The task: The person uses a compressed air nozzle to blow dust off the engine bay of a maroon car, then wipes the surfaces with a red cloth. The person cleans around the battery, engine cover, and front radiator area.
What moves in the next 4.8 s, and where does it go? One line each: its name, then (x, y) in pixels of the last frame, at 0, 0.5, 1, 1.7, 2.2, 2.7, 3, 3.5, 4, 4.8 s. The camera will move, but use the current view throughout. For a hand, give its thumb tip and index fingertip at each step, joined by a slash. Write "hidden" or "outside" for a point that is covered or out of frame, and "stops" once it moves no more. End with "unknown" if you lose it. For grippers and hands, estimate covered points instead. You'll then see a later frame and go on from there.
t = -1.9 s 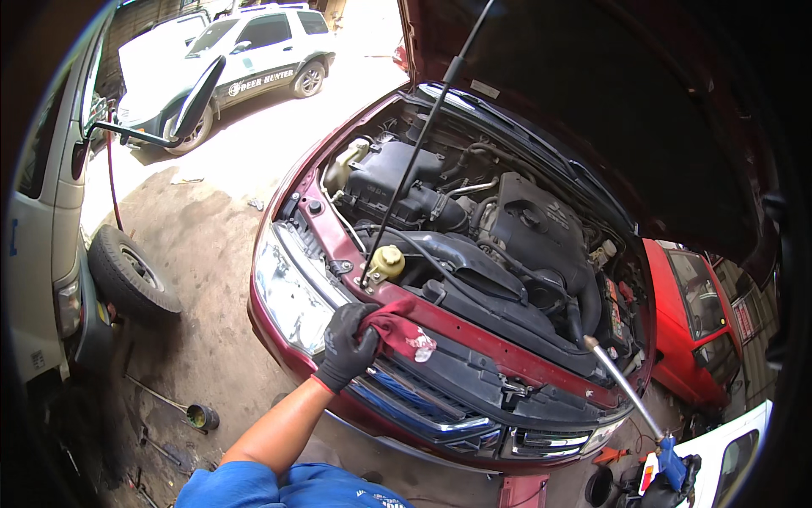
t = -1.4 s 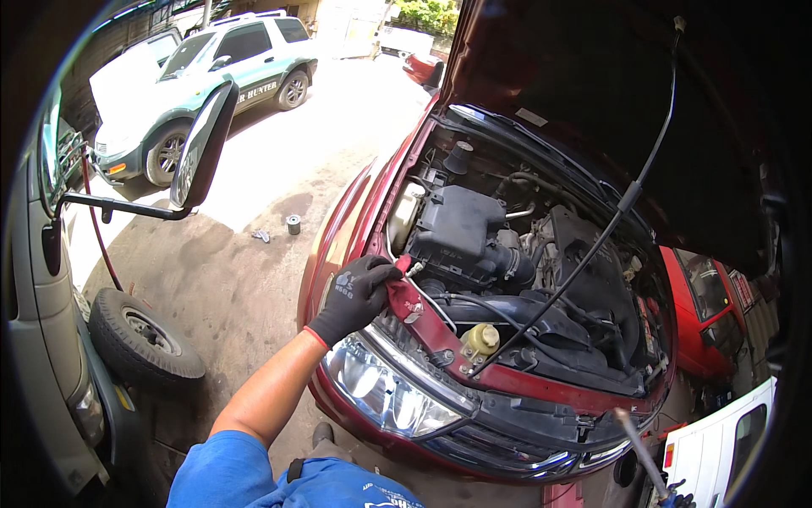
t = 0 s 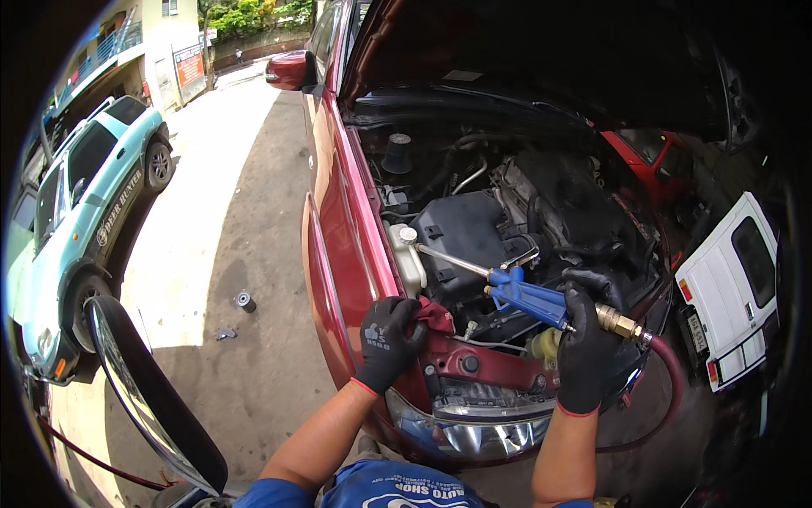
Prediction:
blue air blow gun with metal nozzle: (518, 293) (442, 204) (458, 161) (420, 132) (435, 130) (440, 132) (437, 131) (471, 151) (535, 190) (442, 123)
red air hose: (678, 381) (598, 252) (612, 198) (558, 185) (554, 190) (569, 195) (560, 194) (567, 216) (610, 239) (563, 212)
right hand: (567, 287)/(568, 273) (464, 179)/(463, 175) (475, 131)/(473, 134) (435, 109)/(435, 106) (452, 109)/(452, 109) (464, 113)/(465, 114) (457, 114)/(458, 110) (490, 133)/(492, 134) (549, 186)/(550, 179) (459, 116)/(461, 111)

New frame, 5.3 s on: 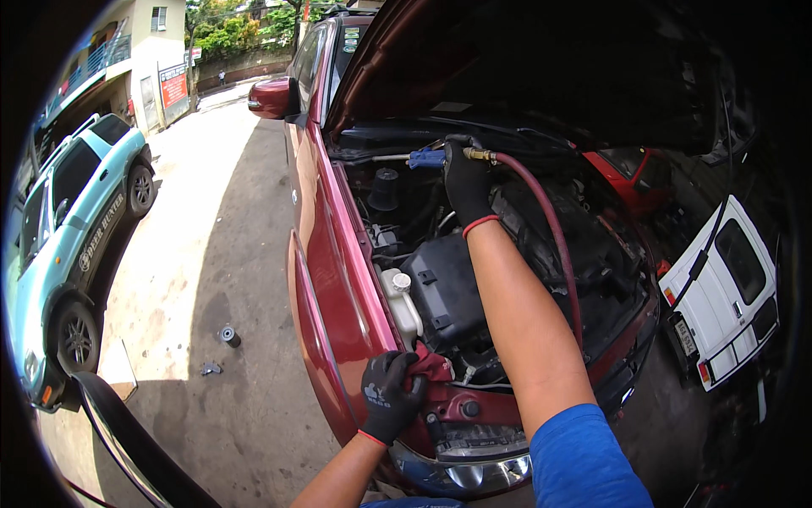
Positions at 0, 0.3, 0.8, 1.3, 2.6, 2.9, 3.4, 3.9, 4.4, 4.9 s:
blue air blow gun with metal nozzle: (424, 159) (412, 160) (520, 321) (617, 460) (700, 292) (677, 259) (664, 225) (650, 201) (641, 193) (632, 185)
red cloth: (430, 366) (431, 365) (431, 364) (476, 368) (619, 363) (608, 363) (598, 364) stops
red air hose: (562, 248) (568, 254) (698, 376) (695, 503) (742, 329) (719, 279) (705, 240) (688, 221) (688, 212) (678, 206)
left hand: (417, 376)/(413, 360) (418, 375)/(413, 358) (415, 371)/(413, 353) (482, 389)/(477, 382) (616, 362)/(616, 349) (606, 365)/(603, 357) (599, 366)/(594, 358) (604, 366)/(600, 361) (603, 369)/(598, 367) (604, 370)/(597, 369)
right hand: (447, 147)/(448, 147) (439, 149)/(439, 155) (578, 306)/(572, 293) (642, 461)/(643, 452) (715, 286)/(713, 284) (684, 247)/(682, 247) (673, 211)/(671, 212) (657, 190)/(656, 193) (652, 184)/(650, 183) (643, 177)/(642, 178)

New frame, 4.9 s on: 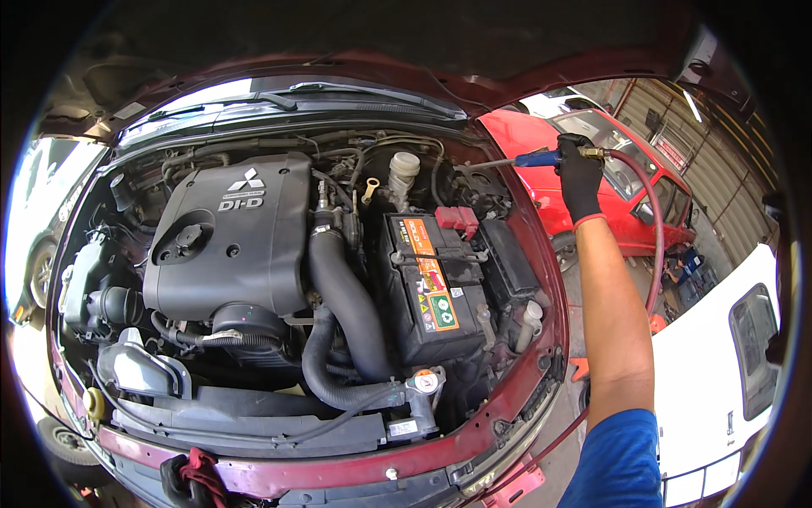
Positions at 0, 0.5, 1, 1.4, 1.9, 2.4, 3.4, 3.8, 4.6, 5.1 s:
blue air blow gun with metal nozzle: (530, 160) (515, 145) (501, 134) (499, 132) (495, 128) (439, 119) (429, 120) (380, 108) (364, 102) (245, 107)
red air hose: (658, 222) (606, 210) (593, 195) (578, 193) (579, 193) (549, 181) (542, 171) (519, 160) (500, 137) (393, 101)
right hand: (560, 142)/(559, 146) (537, 139)/(536, 130) (521, 121)/(520, 123) (512, 122)/(514, 125) (509, 123)/(511, 122) (463, 108)/(456, 106) (441, 107)/(439, 98) (403, 94)/(398, 83) (378, 85)/(379, 81) (251, 84)/(257, 85)

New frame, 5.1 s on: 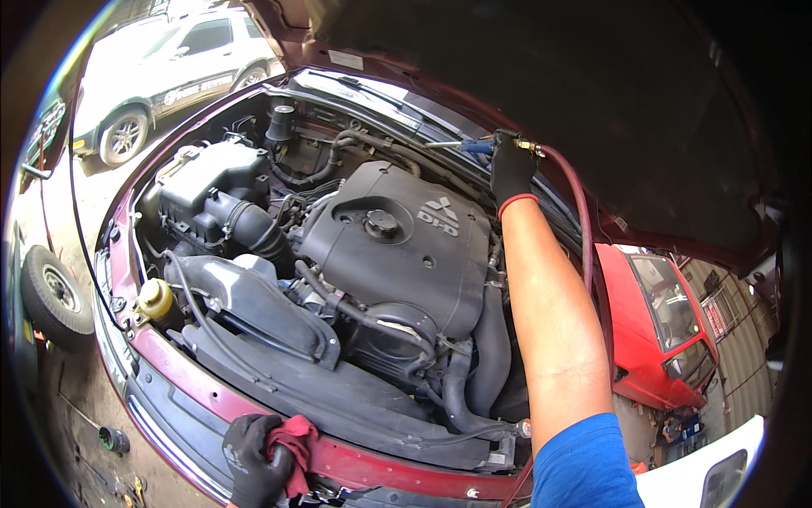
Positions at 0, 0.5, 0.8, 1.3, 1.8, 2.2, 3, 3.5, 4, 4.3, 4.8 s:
blue air blow gun with metal nozzle: (476, 147) (495, 158) (471, 141) (481, 152) (539, 185) (662, 323) outside outside outside outside outside
red cloth: (294, 447) (302, 449) (304, 448) (302, 447) (302, 447) (301, 448) outside outside outside outside outside
red air hose: (585, 222) (596, 218) (575, 197) (580, 218) (631, 257) (714, 461) hidden hidden hidden hidden hidden
left hand: (281, 445)/(276, 427) (290, 448)/(287, 428) (295, 450)/(290, 428) (295, 448)/(290, 426) (290, 445)/(286, 425) (278, 438)/(283, 426) outside outside outside outside outside
right hand: (494, 136)/(493, 137) (514, 143)/(517, 148) (495, 128)/(493, 134) (506, 142)/(508, 143) (559, 178)/(563, 176) (686, 325)/(684, 319) unknown

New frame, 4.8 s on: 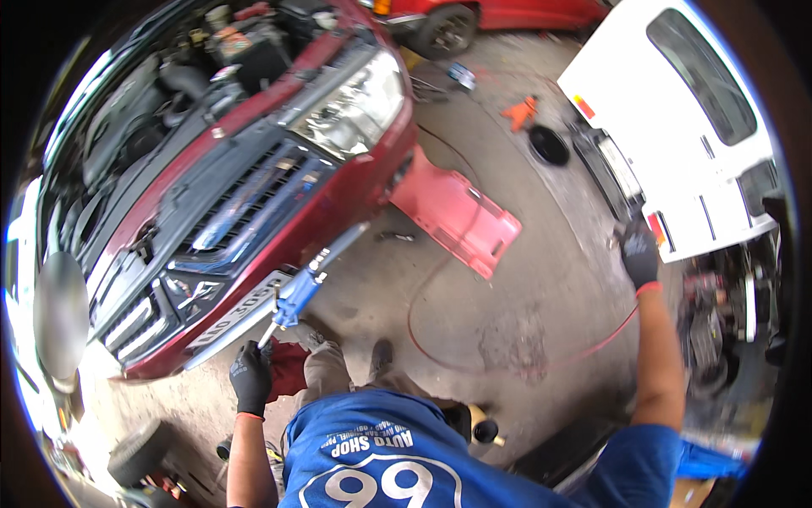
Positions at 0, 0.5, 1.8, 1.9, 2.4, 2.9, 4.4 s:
blue air blow gun with metal nozzle: (293, 300) (251, 272) (107, 73) (107, 73) (92, 89) (84, 99) (75, 109)
red cloth: (287, 368) (205, 328) (109, 273) (108, 272) (110, 274) (107, 276) (104, 276)
red air hose: (577, 357) (380, 315) hidden hidden hidden hidden hidden
left hand: (268, 348)/(259, 351) (198, 319)/(187, 321) (106, 285)/(102, 282) stops
right hand: (628, 239)/(631, 234) (383, 234)/(389, 196) (109, 74)/(116, 66) (109, 76)/(116, 67) (93, 92)/(101, 82) (86, 99)/(94, 91) (77, 110)/(80, 100)

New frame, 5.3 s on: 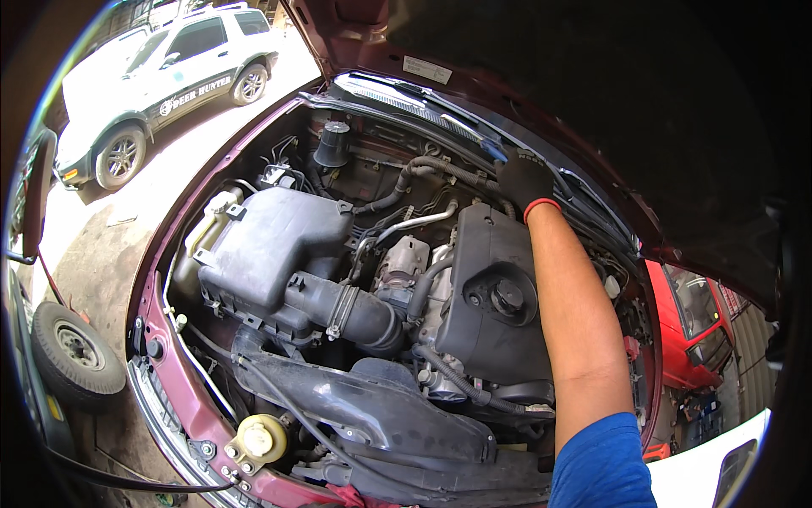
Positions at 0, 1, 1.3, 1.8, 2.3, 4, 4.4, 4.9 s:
blue air blow gun with metal nozzle: (492, 150) (488, 149) (484, 147) (479, 140) (468, 150) (443, 160) (534, 298) outside
red cloth: (346, 497) (347, 495) (344, 495) (342, 494) (342, 492) (343, 496) outside outside
left hand: outside outside outside outside outside outside outside/(352, 506) outside
right hand: (498, 163)/(506, 149) (491, 162)/(504, 161) (486, 157)/(501, 158) (489, 157)/(490, 138) (469, 160)/(481, 159) (445, 167)/(439, 166) (550, 354)/(541, 326) outside

